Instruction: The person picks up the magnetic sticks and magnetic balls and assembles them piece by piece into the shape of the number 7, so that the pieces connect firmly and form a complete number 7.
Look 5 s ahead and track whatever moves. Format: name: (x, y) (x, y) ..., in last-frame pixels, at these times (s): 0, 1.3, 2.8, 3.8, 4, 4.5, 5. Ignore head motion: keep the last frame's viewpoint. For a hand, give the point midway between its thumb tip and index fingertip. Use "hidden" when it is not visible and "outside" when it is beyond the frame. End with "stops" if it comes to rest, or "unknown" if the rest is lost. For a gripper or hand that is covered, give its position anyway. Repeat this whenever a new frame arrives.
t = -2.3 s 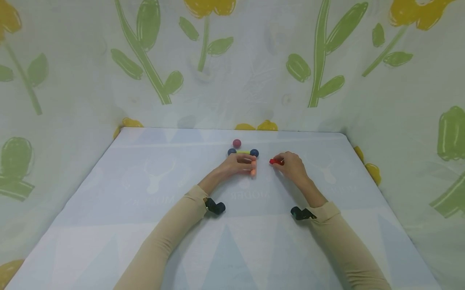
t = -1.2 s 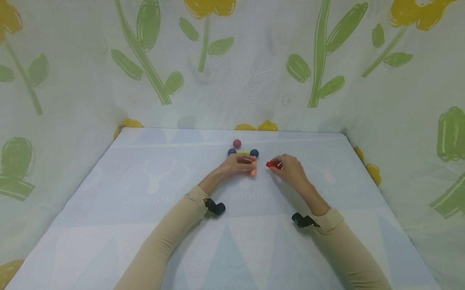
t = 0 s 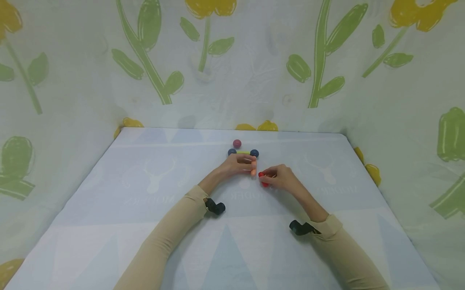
red magnetic stick: (264, 179) (254, 185) (253, 183) stops
left hand: (254, 164) (253, 164) (253, 164) (253, 161) (252, 160) (249, 156) (238, 144)
right hand: (260, 177) (253, 182) (251, 179) (252, 172) stops

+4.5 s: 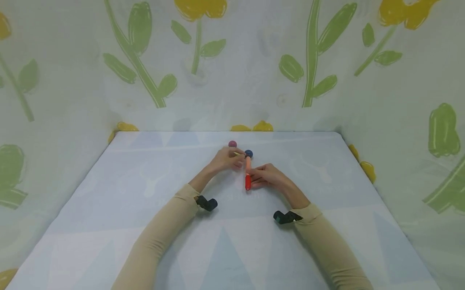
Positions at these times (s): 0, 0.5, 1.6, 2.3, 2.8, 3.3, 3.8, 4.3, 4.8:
red magnetic ball: (232, 144) (232, 144) (233, 145) (233, 145) (235, 143) (234, 145) (237, 157) (237, 177) (238, 188)
left hand: (244, 157) (233, 145) (232, 143) (233, 145) (234, 143) (234, 144) (239, 158) (238, 178) (238, 189)

